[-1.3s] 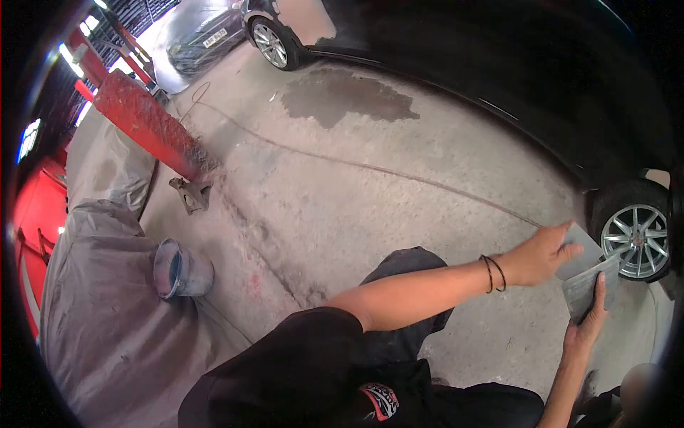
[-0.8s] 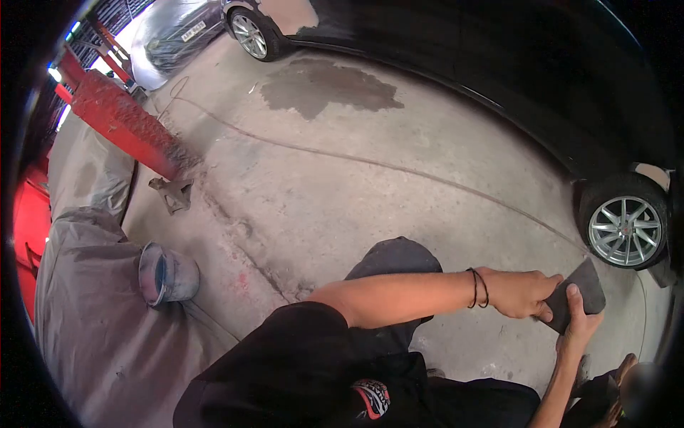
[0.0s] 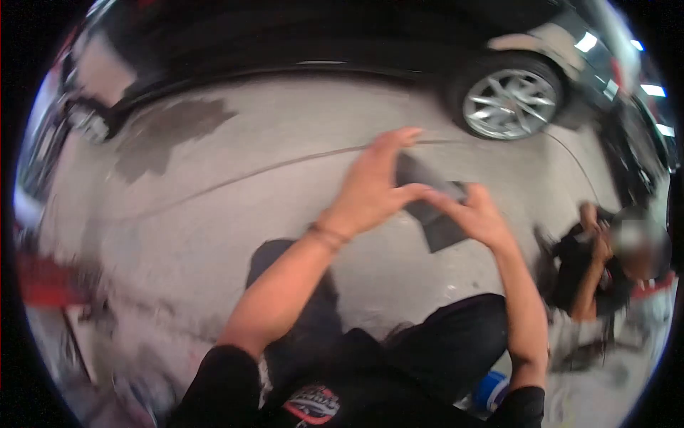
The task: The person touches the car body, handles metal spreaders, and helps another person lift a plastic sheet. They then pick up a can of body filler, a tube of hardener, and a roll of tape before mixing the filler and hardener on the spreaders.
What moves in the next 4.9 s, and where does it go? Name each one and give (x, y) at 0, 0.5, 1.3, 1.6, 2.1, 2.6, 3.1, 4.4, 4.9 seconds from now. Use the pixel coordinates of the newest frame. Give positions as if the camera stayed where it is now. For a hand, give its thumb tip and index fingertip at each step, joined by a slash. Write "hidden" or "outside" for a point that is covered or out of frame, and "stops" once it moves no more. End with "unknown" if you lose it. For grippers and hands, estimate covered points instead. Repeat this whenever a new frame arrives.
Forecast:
light gray metal spreader: (421, 178) (499, 230) (544, 220) (592, 206) (617, 199) (528, 371) (480, 382) (521, 363) (568, 364)
dark gray metal spreader: (442, 223) (506, 278) (502, 252) (504, 250) (504, 303) (501, 339) (481, 374) (519, 358) (556, 344)
left hand: (427, 187)/(415, 140) (445, 216)/(453, 198) (509, 249)/(515, 251) (495, 259)/(495, 258) (478, 339)/(490, 316) (509, 336)/(496, 333) (486, 376)/(477, 374) (528, 359)/(526, 350) (566, 344)/(561, 340)
right hand: (430, 196)/(432, 196) (508, 251)/(506, 255) (538, 245)/(536, 235) (595, 224)/(612, 211) (624, 224)/(623, 211) (523, 381)/(524, 373) (486, 423)/(489, 418) (515, 375)/(513, 368) (581, 361)/(582, 353)

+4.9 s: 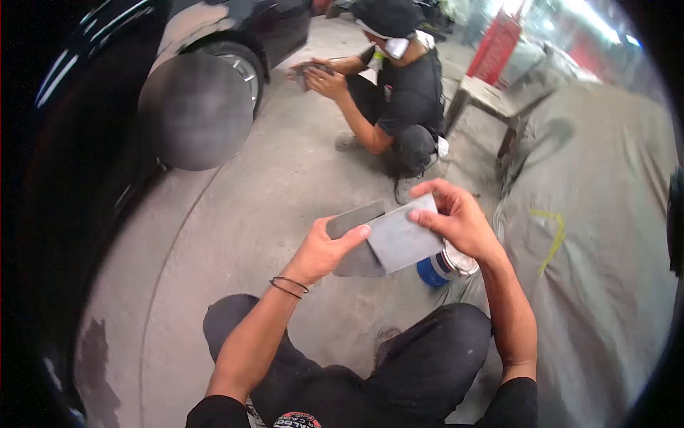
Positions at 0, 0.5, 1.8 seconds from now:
light gray metal spreader: (406, 233) (361, 191) (346, 183)
dark gray metal spreader: (356, 239) (317, 209) (298, 210)
left hand: (365, 225)/(366, 225) (320, 193)/(330, 194) (295, 200)/(296, 199)
right hand: (415, 212)/(414, 199) (393, 163)/(355, 158) (357, 149)/(346, 168)

